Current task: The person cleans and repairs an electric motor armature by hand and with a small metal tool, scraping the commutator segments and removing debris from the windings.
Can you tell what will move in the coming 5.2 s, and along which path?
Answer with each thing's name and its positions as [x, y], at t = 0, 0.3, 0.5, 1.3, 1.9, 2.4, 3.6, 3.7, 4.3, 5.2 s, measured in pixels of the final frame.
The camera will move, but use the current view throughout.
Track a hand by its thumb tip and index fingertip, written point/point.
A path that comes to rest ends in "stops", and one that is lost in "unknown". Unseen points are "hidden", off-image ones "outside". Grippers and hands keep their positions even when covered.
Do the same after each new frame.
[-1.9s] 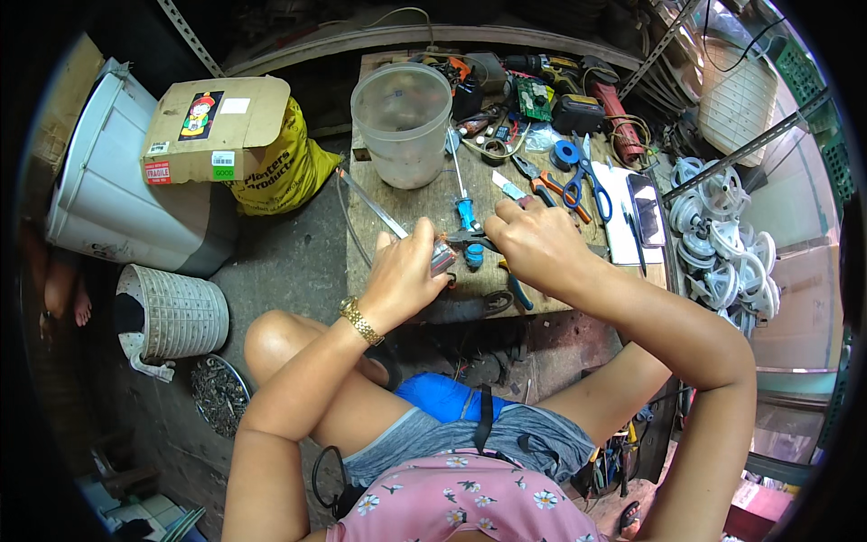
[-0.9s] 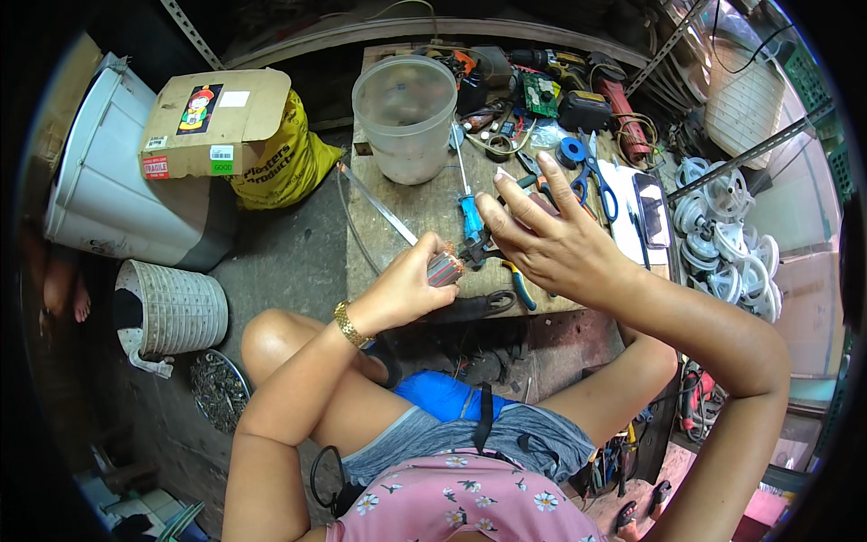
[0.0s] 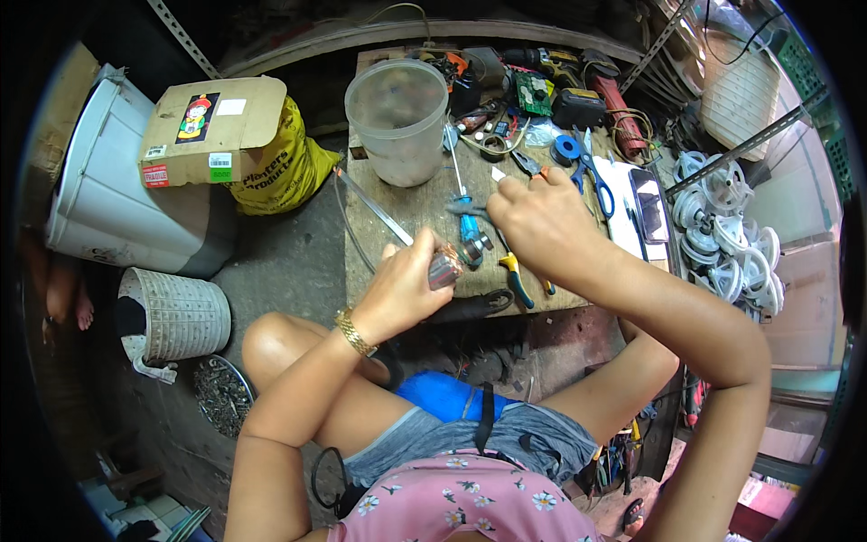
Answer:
motor armature with copper windings: [444, 268] [436, 252] [426, 255] [347, 277] [384, 281] [385, 274] [379, 276] [380, 275] [385, 272] [388, 269]
dark green-handled cutting pliers: [480, 211] [523, 197] [529, 211] [501, 197] stops
hacksaw with black handle: [378, 230] [378, 230] [378, 230] [404, 253] [403, 231] stops
knife with dark red handle: [500, 178] [500, 178] [500, 178] [500, 178] [500, 178] [516, 180] [513, 182] [514, 180] [555, 175] [477, 276]
left hand: [449, 281]/[438, 252] [432, 259]/[438, 240] [417, 251]/[423, 234] [347, 267]/[343, 259] [381, 274]/[371, 268] [381, 273]/[350, 260] [361, 241]/[356, 238] [362, 240]/[358, 238] [387, 280]/[378, 250] [401, 291]/[386, 259]
right hand: [515, 221]/[511, 218] [547, 212]/[541, 194] [537, 232]/[542, 215] [438, 318]/[416, 304] [491, 258]/[487, 250] [521, 185]/[530, 181] [517, 180]/[521, 179] [518, 179]/[522, 178] [550, 138]/[554, 134] [399, 256]/[406, 250]

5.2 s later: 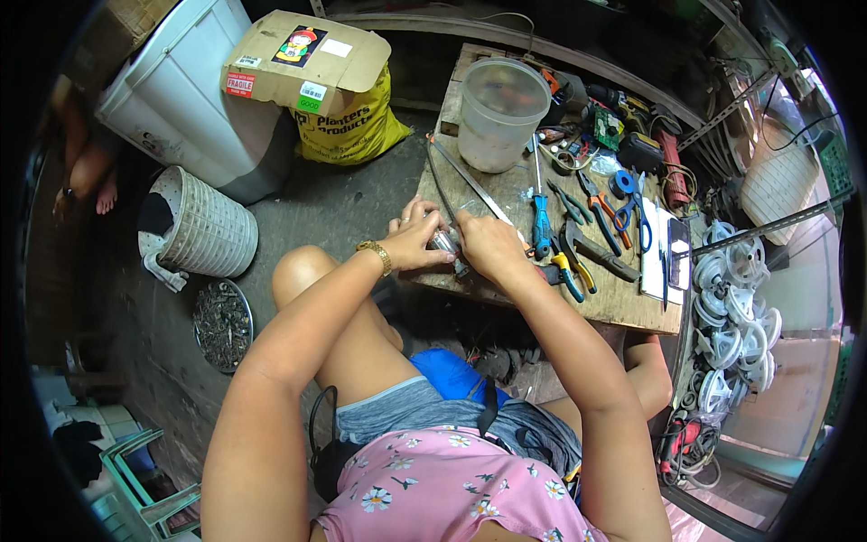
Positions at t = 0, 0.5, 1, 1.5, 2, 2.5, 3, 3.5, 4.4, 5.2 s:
knife with dark red handle: [528, 266] [529, 272] [529, 271] [533, 273] [536, 277] [539, 286] [536, 295] [540, 272] [530, 267] [530, 270]
right hand: [462, 229]/[468, 226] [457, 246]/[463, 234] [452, 244]/[458, 232] [455, 248]/[463, 239] [459, 252]/[467, 244] [468, 252]/[471, 250] [470, 257]/[472, 256] [467, 235]/[475, 238] [455, 245]/[463, 235] [455, 248]/[461, 234]

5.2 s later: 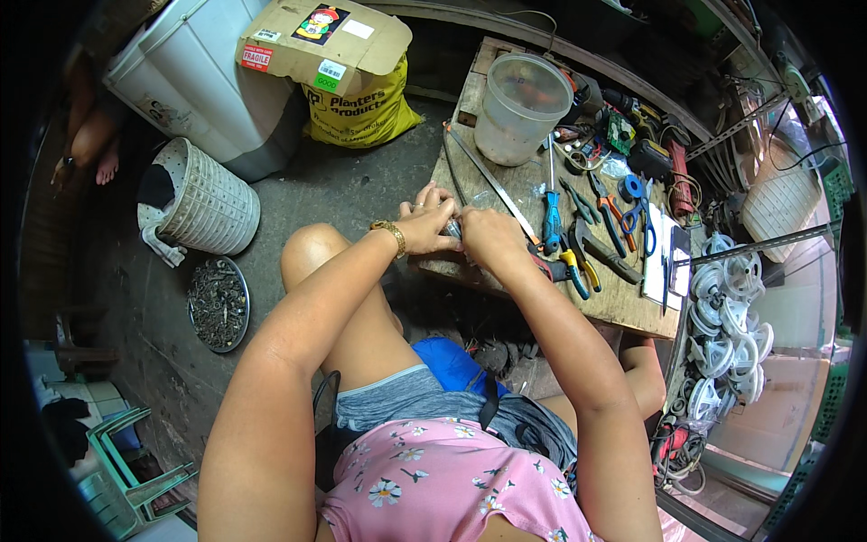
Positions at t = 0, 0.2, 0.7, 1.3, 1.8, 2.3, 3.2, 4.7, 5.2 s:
motor armature with copper windings: [451, 229] [449, 227] [451, 229] [455, 230] [456, 231] [457, 233] [460, 235] [476, 239] [526, 275]
knife with dark red handle: [538, 264] [537, 265] [538, 273] [540, 284] [540, 290] [546, 298] [543, 307] [629, 222] [609, 200]
right hand: [466, 238]/[473, 224] [463, 231]/[470, 222] [462, 242]/[473, 227] [468, 241]/[479, 236] [474, 243]/[481, 240] [481, 248]/[485, 248] [483, 253]/[487, 253] [596, 188]/[605, 174] [519, 305]/[524, 261]

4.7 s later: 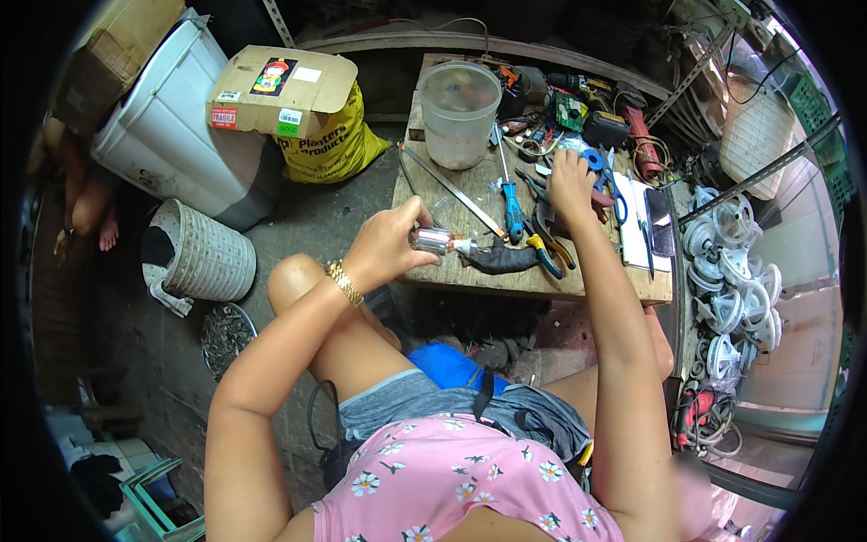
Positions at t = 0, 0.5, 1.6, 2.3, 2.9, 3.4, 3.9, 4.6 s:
motor armature with copper windings: [433, 241] [471, 261] [455, 220] [451, 151] [462, 146] [460, 148] [463, 155] [464, 162]
dark green-handled cutting pliers: [536, 188] [536, 188] [536, 188] [536, 184] [580, 166] [563, 181] [518, 174] [512, 176]
knife with dark red handle: [592, 194] [567, 177] stops
left hand: [437, 261]/[421, 224] [468, 288]/[461, 205] [466, 248]/[470, 195] [453, 163]/[462, 129] [379, 128]/[467, 128] [419, 119]/[469, 124] [434, 124]/[471, 134] [443, 132]/[472, 142]
right hand: [552, 169]/[559, 154] [472, 292]/[474, 251] [525, 255]/[532, 207] [537, 201]/[547, 188] [572, 190]/[574, 168] [551, 213]/[547, 192] [535, 202]/[534, 182] [531, 202]/[531, 187]

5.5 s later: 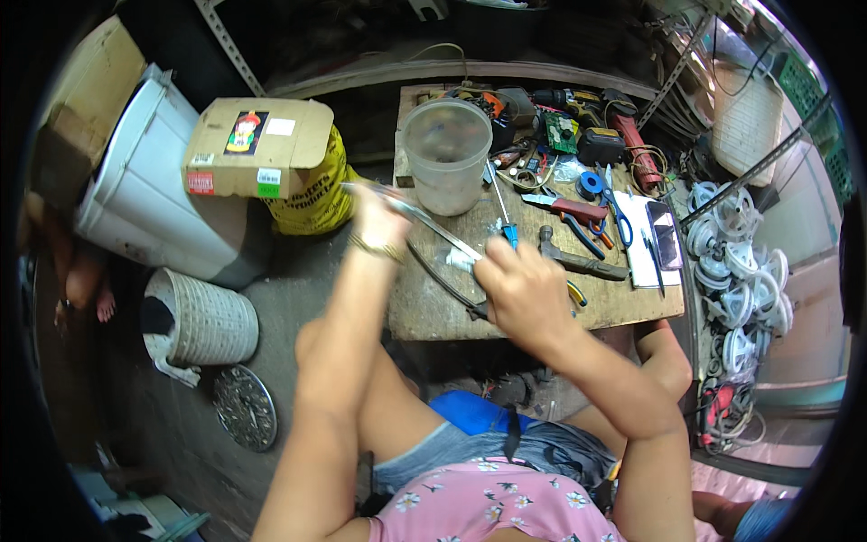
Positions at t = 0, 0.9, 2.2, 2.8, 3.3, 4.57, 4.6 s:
motor armature with copper windings: [410, 217] [431, 206] [428, 205] [434, 215] stops
dark green-handled cutting pliers: [477, 260] [505, 228] [480, 228] [478, 232] [472, 225] stops
left hand: [366, 178]/[389, 187] [365, 163]/[437, 183] [388, 168]/[424, 182] [394, 181]/[425, 195] [395, 192]/[431, 201] [404, 181]/[423, 197] [404, 182]/[423, 197]
right hand: [499, 277]/[501, 278] [527, 255]/[515, 230] [501, 252]/[499, 227] [503, 253]/[502, 239] [496, 239]/[497, 235] stops

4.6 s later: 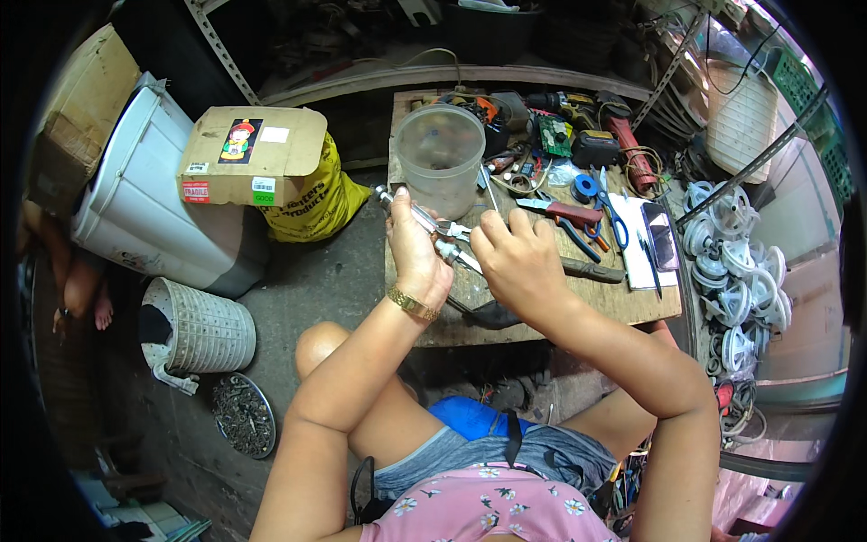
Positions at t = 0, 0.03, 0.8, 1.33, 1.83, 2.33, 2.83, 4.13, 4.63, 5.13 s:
motor armature with copper windings: [424, 221] [423, 220] [426, 217] [410, 212] [404, 210] [404, 215] [416, 214] [420, 214] [432, 218] [442, 225]
dark green-handled cutting pliers: [463, 234] [463, 234] [473, 230] [466, 250] [457, 246] [463, 260] [461, 280] [473, 229] [480, 239] [484, 248]
left hand: [393, 189]/[413, 205] [394, 190]/[413, 205] [400, 184]/[418, 199] [364, 180]/[404, 192] [351, 181]/[395, 188] [346, 189]/[392, 189] [377, 179]/[415, 192] [383, 176]/[415, 188] [399, 170]/[429, 188] [416, 176]/[444, 200]
right hand: [488, 251]/[491, 243] [488, 250]/[490, 243] [500, 247]/[491, 240] [493, 272]/[487, 257] [486, 270]/[481, 257] [479, 283]/[469, 273] [488, 286]/[488, 280] [504, 246]/[504, 235] [516, 256]/[517, 249] [520, 269]/[520, 257]

